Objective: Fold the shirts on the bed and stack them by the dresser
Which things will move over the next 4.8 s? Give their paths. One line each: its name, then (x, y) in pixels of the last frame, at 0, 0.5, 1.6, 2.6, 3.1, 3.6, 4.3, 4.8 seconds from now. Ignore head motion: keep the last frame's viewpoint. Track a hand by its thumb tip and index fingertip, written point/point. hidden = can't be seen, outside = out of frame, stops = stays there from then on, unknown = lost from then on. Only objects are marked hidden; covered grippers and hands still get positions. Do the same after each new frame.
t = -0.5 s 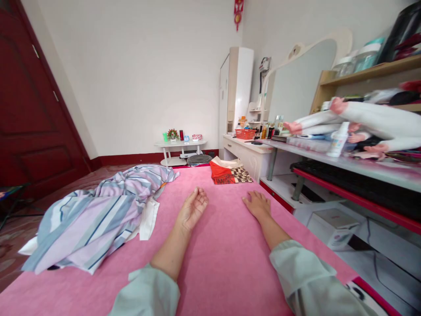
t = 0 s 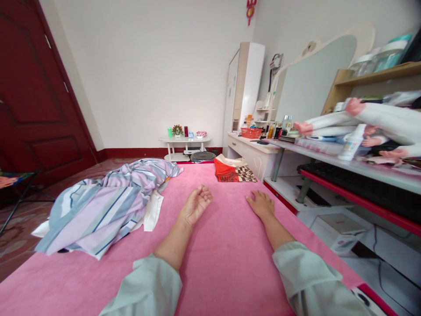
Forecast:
lilac and grey striped shirt: (105, 204) (105, 204) (105, 204) (124, 196) (141, 193) (159, 212) (169, 199) (166, 212)
left hand: (203, 187)/(202, 188) (201, 195)/(197, 189) (203, 192)/(199, 192) (127, 205)/(130, 186) (205, 201)/(208, 203) (184, 235)/(191, 231) (118, 214)/(121, 195) (143, 167)/(140, 165)
right hand: (248, 196)/(253, 192) (248, 196)/(253, 191) (239, 196)/(243, 192) (214, 202)/(212, 198) (213, 190)/(207, 195) (191, 219)/(192, 197) (223, 171)/(225, 167) (175, 271)/(160, 261)

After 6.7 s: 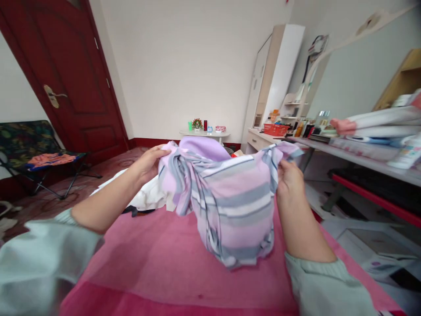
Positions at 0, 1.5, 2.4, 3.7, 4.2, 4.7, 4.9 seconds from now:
lilac and grey striped shirt: (227, 197) (218, 189) (212, 233) (220, 221) (225, 198) (219, 192) (219, 191)
left hand: (171, 157)/(171, 153) (193, 185)/(191, 185) (188, 186)/(187, 182) (191, 178)/(187, 173) (191, 140)/(183, 130) (197, 214)/(203, 206) (202, 229)/(208, 217)
right hand: (274, 159)/(282, 157) (233, 171)/(236, 174) (232, 187)/(234, 187) (253, 164)/(256, 161) (247, 131)/(252, 126) (237, 205)/(238, 206) (233, 235)/(237, 230)

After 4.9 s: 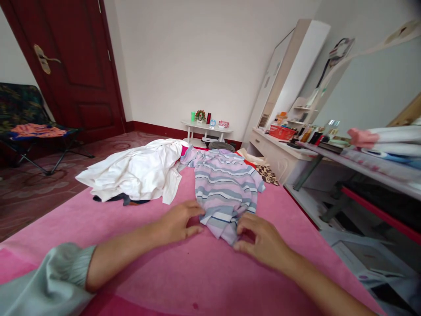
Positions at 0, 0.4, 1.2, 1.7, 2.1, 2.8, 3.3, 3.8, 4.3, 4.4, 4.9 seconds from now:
lilac and grey striped shirt: (224, 189) (226, 181) (227, 178) (224, 186) (222, 183) (218, 188) (219, 190) (218, 217) (215, 219) (215, 219) (223, 205)
left hand: (201, 228)/(209, 216) (222, 228)/(224, 190) (215, 195)/(219, 188) (197, 171)/(192, 177) (199, 219)/(200, 207) (159, 210)/(173, 196) (150, 210)/(163, 202) (129, 237)/(134, 254) (186, 232)/(189, 224) (209, 208)/(210, 202) (222, 198)/(222, 187)
right hand: (235, 239)/(239, 233) (240, 198)/(240, 202) (274, 168)/(273, 170) (276, 189)/(278, 190) (253, 212)/(254, 198) (270, 236)/(261, 212) (280, 221)/(288, 223) (312, 273)/(311, 277) (311, 281)/(284, 263) (286, 233)/(272, 228) (251, 181)/(257, 176)

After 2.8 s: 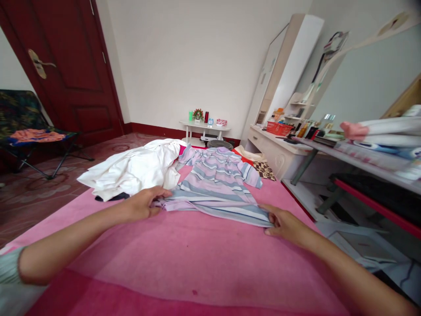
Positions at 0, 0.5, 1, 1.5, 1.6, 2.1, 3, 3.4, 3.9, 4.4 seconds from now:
lilac and grey striped shirt: (216, 184) (216, 186) (215, 211) (213, 213) (213, 213) (222, 200) (228, 197) (219, 197) (215, 198) (212, 198)
left hand: (159, 207)/(172, 193) (150, 207)/(163, 199) (131, 231)/(137, 247) (184, 225)/(187, 219) (206, 202)/(208, 197) (220, 193)/(220, 183) (221, 193)/(221, 183) (220, 194)/(221, 183) (193, 162)/(198, 157) (191, 160)/(193, 161)
right hand: (266, 228)/(258, 206) (274, 213)/(282, 214) (302, 258)/(302, 262) (301, 265)/(278, 251) (279, 223)/(267, 220) (248, 177)/(255, 172) (269, 175)/(268, 172) (222, 176)/(226, 170) stops

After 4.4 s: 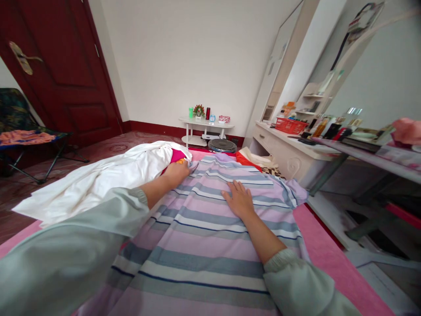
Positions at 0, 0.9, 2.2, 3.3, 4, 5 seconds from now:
lilac and grey striped shirt: (210, 219) (218, 218) (227, 218) (217, 221) stops
left hand: (184, 170)/(187, 170) (220, 188)/(220, 178) (220, 188)/(220, 178) (214, 172)/(211, 169) (222, 180)/(220, 172) (117, 260)/(139, 246)
right hand: (224, 191)/(228, 182) (224, 192)/(227, 183) (274, 180)/(274, 174) (235, 185)/(239, 174) (234, 186)/(238, 177) (305, 292)/(284, 262)

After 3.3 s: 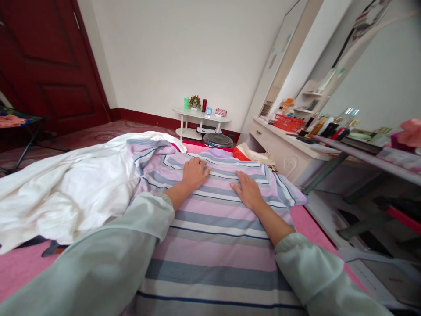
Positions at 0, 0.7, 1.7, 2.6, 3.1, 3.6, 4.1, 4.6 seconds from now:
lilac and grey striped shirt: (214, 215) (214, 215) (214, 215) (209, 237) (208, 240) (213, 254) (210, 226) (213, 245)
left hand: (211, 168)/(207, 165) (219, 178)/(217, 168) (90, 277)/(120, 256) outside unknown
right hand: (232, 183)/(236, 171) (231, 183)/(236, 174) (308, 305)/(284, 269) outside outside outside (336, 284)/(329, 283) outside/(350, 314)

